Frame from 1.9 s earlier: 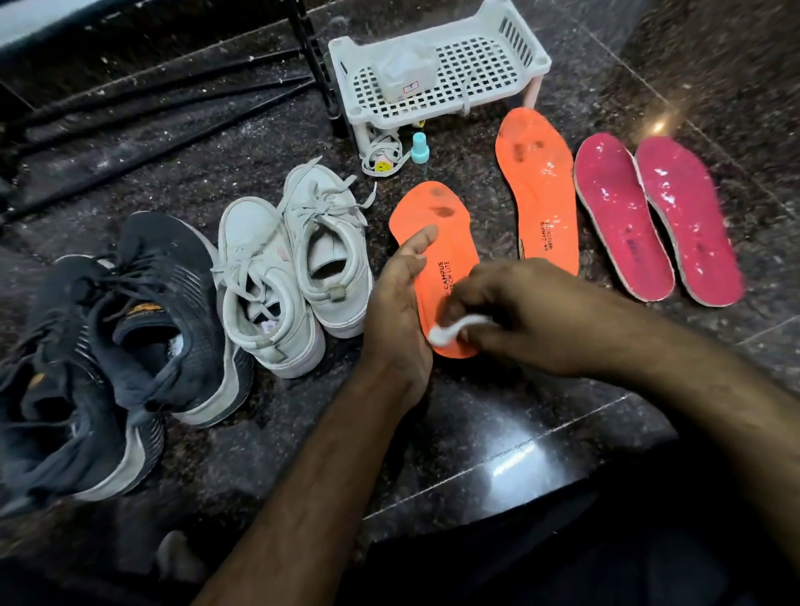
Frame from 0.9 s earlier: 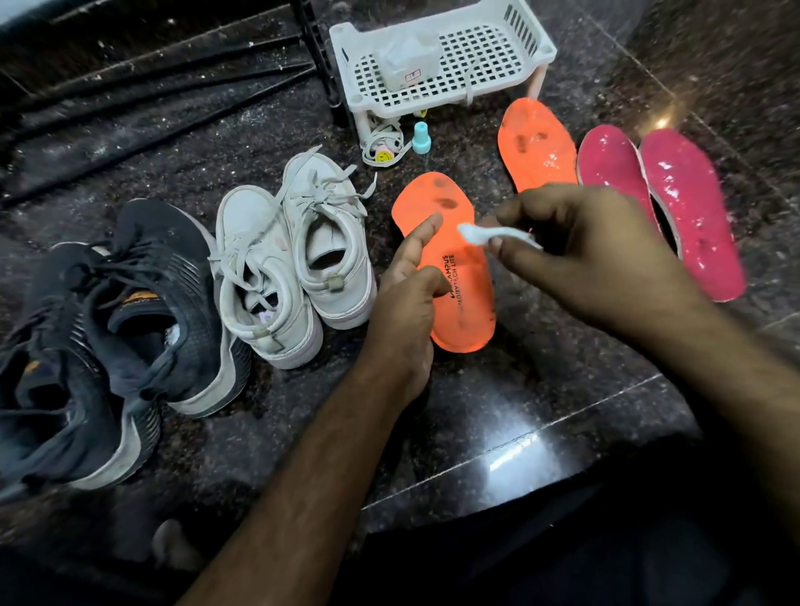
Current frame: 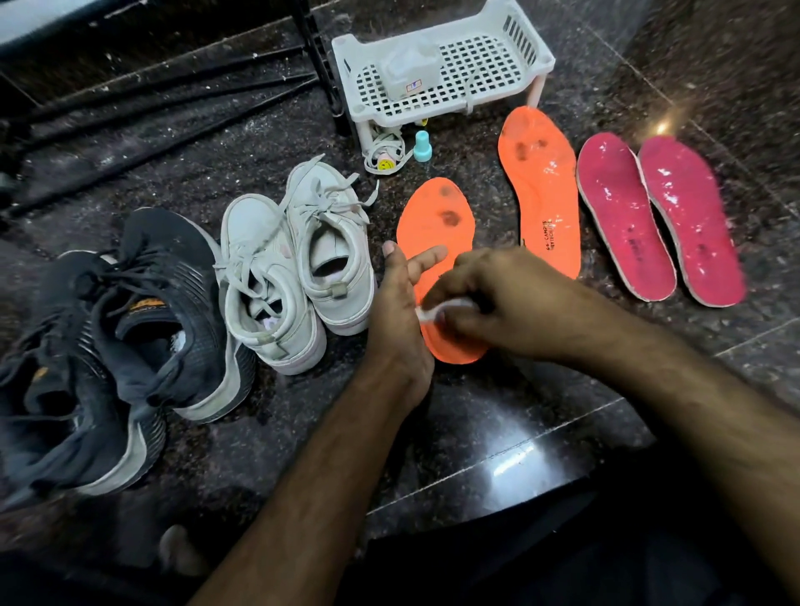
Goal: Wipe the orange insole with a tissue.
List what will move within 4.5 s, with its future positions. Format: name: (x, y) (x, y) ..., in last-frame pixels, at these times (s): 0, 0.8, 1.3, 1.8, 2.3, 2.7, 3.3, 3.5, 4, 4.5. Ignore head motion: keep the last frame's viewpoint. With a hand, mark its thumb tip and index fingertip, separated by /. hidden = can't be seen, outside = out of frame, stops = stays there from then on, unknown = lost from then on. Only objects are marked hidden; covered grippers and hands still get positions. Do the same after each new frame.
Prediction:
orange insole with dark toe stains: (441, 264) (439, 262) (436, 262) (472, 278) (462, 276) (446, 267) (434, 265) (431, 266) (423, 266) (412, 265)
orange insole with wet spots: (545, 191) (545, 191) (545, 191) (545, 191) (545, 191) (545, 191) (545, 191) (545, 191) (545, 193) (515, 223)
white folded tissue: (442, 310) (479, 310) (490, 320) (499, 239) (491, 267) (452, 350) (464, 360) (495, 259) (532, 262) (517, 317)
left hand: (391, 245)/(448, 255) (438, 279)/(440, 243) (438, 275)/(440, 239) (467, 287)/(471, 242) (456, 294)/(469, 240) (438, 256)/(449, 241) (434, 282)/(434, 247) (433, 287)/(428, 251) (446, 289)/(439, 261) (469, 296)/(469, 272)
right hand: (442, 319)/(423, 315) (482, 319)/(467, 315) (477, 332)/(470, 329) (496, 244)/(489, 237) (479, 272)/(479, 271) (456, 362)/(435, 345) (465, 369)/(454, 365) (485, 266)/(485, 262) (520, 264)/(537, 243) (512, 312)/(501, 298)

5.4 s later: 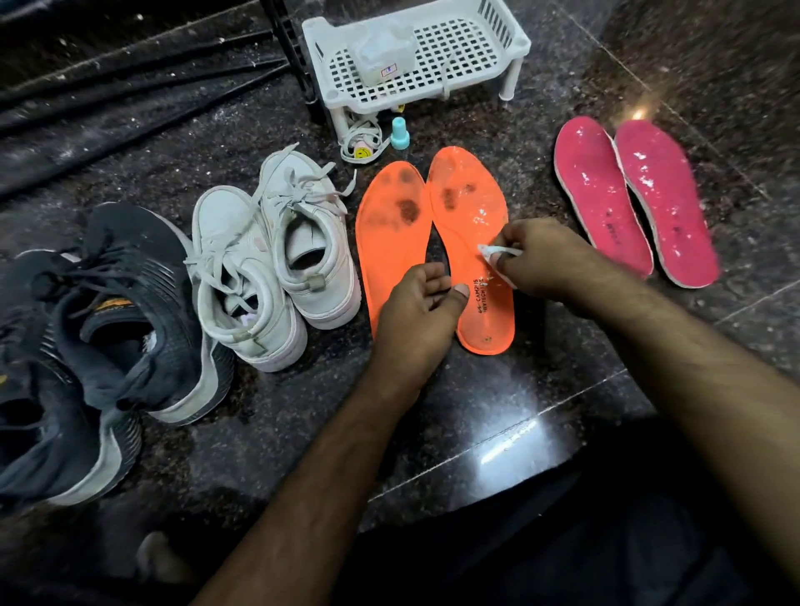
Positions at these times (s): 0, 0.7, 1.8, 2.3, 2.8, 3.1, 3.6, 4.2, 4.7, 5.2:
orange insole with wet spots: (476, 247) (469, 322) (466, 359) (467, 365) stops
white folded tissue: (498, 254) (509, 309) (491, 236) (496, 219) (483, 276) (479, 272) (495, 223) (489, 232) (490, 237) (499, 238)
left hand: (461, 288)/(446, 268) (462, 287)/(459, 279) (434, 270)/(446, 264) (453, 277)/(466, 272) (452, 279)/(461, 266) (453, 277)/(463, 264) (454, 282)/(470, 279) (447, 281)/(454, 252) stops
right hand: (485, 254)/(494, 262) (490, 300)/(494, 316) (479, 231)/(482, 209) (481, 222)/(491, 216) (465, 276)/(471, 272) (459, 270)/(471, 264) (485, 228)/(499, 218) (480, 239)/(478, 230) (476, 237)/(479, 237) (486, 239)/(486, 239)

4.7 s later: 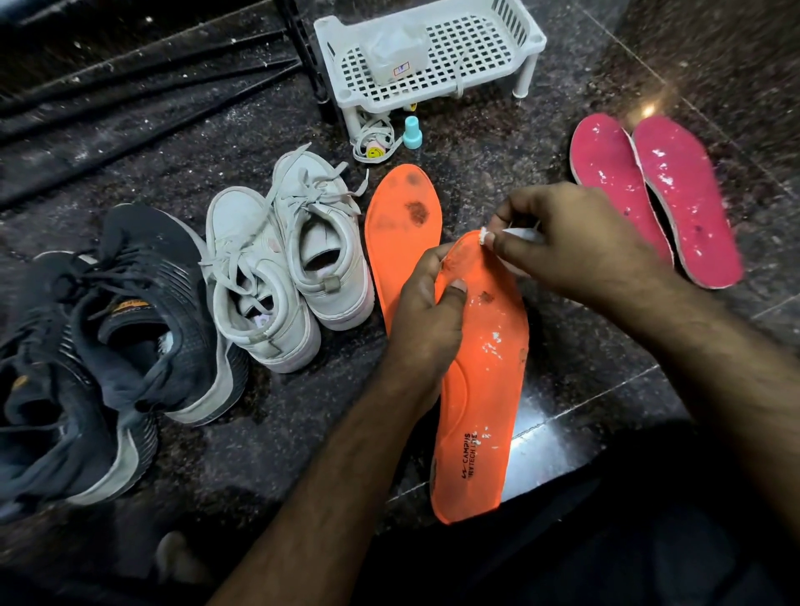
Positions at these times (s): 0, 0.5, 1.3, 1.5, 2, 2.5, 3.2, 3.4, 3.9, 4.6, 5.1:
orange insole with wet spots: (485, 369) (487, 370) (493, 369) (498, 368) (499, 367) (498, 365) (511, 358) (507, 356) (503, 352) stops
white folded tissue: (508, 237) (516, 238) (474, 256) (498, 234) (473, 255) (476, 274) (471, 250) (500, 238) (512, 227) (486, 244) (514, 222)
left hand: (460, 284)/(470, 250) (460, 286)/(471, 249) (466, 278)/(464, 253) (471, 283)/(470, 261) (481, 287)/(476, 254) (476, 294)/(473, 255) (476, 285)/(466, 261) (472, 281)/(464, 267) (470, 275)/(460, 262) stops
right hand: (493, 237)/(496, 238) (503, 239)/(503, 239) (475, 263)/(466, 249) (504, 242)/(492, 229) (474, 255)/(465, 246) (475, 276)/(462, 264) (475, 246)/(463, 235) (514, 232)/(492, 220) (532, 225)/(503, 216) (482, 247)/(479, 235) (515, 225)/(506, 211)

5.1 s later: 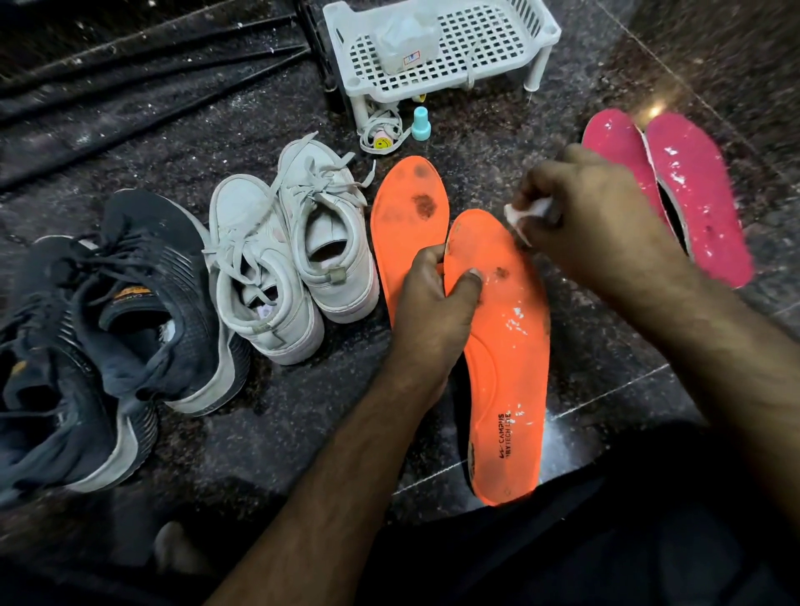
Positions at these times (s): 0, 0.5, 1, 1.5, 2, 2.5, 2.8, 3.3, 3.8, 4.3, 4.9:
orange insole with wet spots: (506, 350) (507, 347) (511, 349) (510, 350) (497, 327) (498, 328) (495, 328) (496, 323) (490, 328) (506, 299) (507, 295)
white folded tissue: (524, 216) (507, 209) (489, 254) (501, 289) (504, 262) (491, 258) (511, 253) (510, 239) (528, 245) (514, 241) (512, 223)
left hand: (476, 271)/(467, 253) (474, 271)/(466, 254) (483, 271)/(469, 252) (476, 279)/(469, 253) (454, 262)/(446, 241) (457, 262)/(450, 239) (455, 260)/(440, 239) (453, 260)/(437, 239) (446, 257)/(427, 237) (476, 258)/(483, 249) (477, 268)/(472, 228)
right hand: (525, 220)/(516, 205) (508, 221)/(493, 191) (490, 266)/(470, 250) (494, 289)/(488, 295) (498, 261)/(482, 253) (493, 266)/(469, 249) (507, 260)/(488, 245) (508, 255)/(488, 240) (522, 251)/(503, 242) (514, 244)/(501, 241) (503, 232)/(494, 203)

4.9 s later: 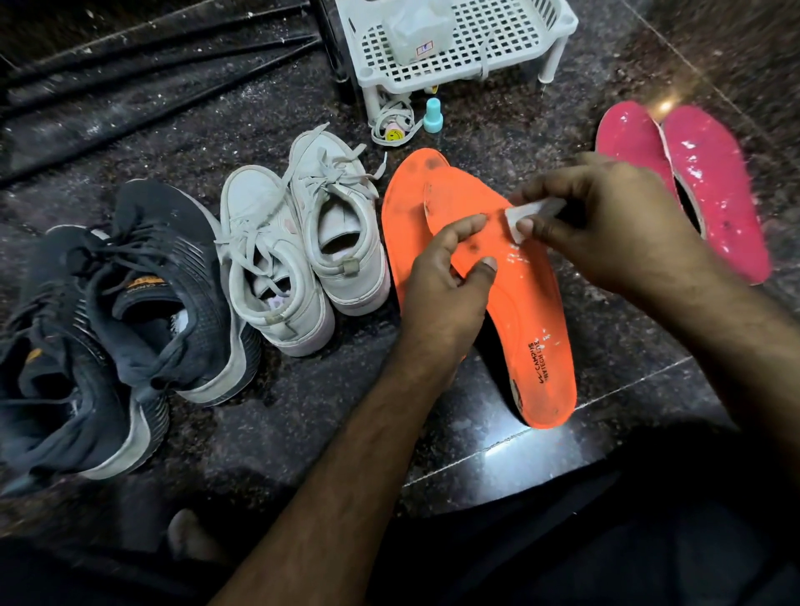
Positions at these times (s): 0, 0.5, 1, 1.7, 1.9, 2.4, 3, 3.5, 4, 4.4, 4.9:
white folded tissue: (528, 216) (505, 235) (530, 215) (514, 225) (540, 205) (545, 209) (531, 227) (541, 201) (510, 238) (496, 248) (531, 227)
left hand: (491, 262)/(486, 220) (504, 265)/(486, 220) (493, 279)/(481, 227) (494, 278)/(484, 223) (494, 276)/(482, 223) (492, 278)/(476, 225) (491, 278)/(478, 223) (489, 275)/(474, 219) (492, 277)/(478, 225) (492, 268)/(472, 224) (492, 278)/(482, 217)
right hand: (519, 225)/(509, 195) (498, 253)/(495, 237) (523, 225)/(532, 212) (510, 239)/(516, 225) (530, 221)/(536, 206) (549, 213)/(552, 197) (529, 235)/(513, 221) (530, 212)/(533, 199) (500, 248)/(502, 237) (489, 247)/(483, 248) (536, 225)/(530, 224)

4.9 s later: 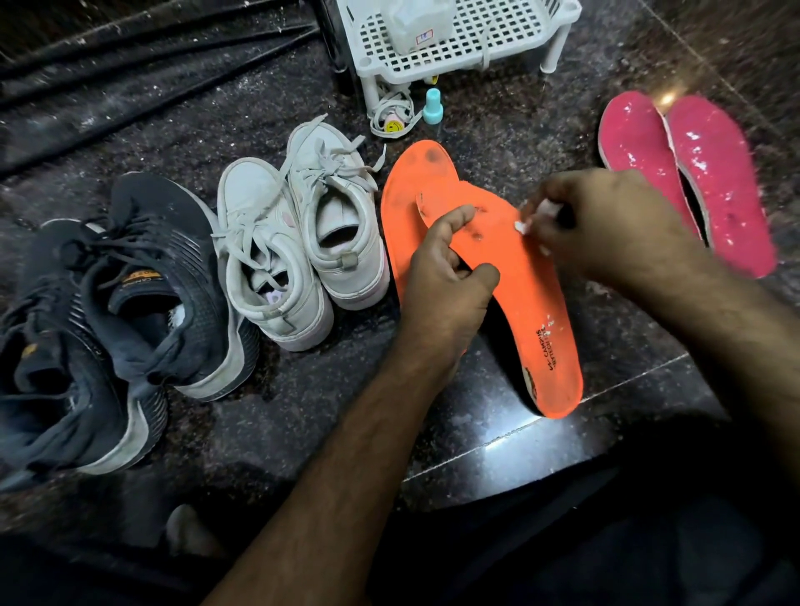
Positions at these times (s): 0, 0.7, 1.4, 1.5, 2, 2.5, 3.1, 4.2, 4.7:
orange insole with wet spots: (526, 284) (514, 285) (516, 265) (505, 274) (504, 266) (500, 265) (504, 257) (496, 258) (487, 249)
white folded tissue: (532, 220) (497, 243) (533, 213) (492, 244) (485, 256) (493, 247) (533, 219) (487, 256) (478, 268)
left hand: (493, 272)/(482, 210) (497, 255)/(471, 205) (477, 245)/(477, 205) (477, 234)/(460, 204) (456, 243)/(440, 201) (452, 240)/(439, 197) (458, 239)/(453, 193) (450, 242)/(443, 196) (446, 234)/(453, 203)
right hand: (538, 218)/(532, 216) (490, 249)/(480, 248) (521, 213)/(523, 207) (480, 245)/(479, 235) (472, 261)/(472, 252) (487, 251)/(483, 242) (530, 220)/(525, 211) (477, 256)/(475, 246) (471, 274)/(466, 261)

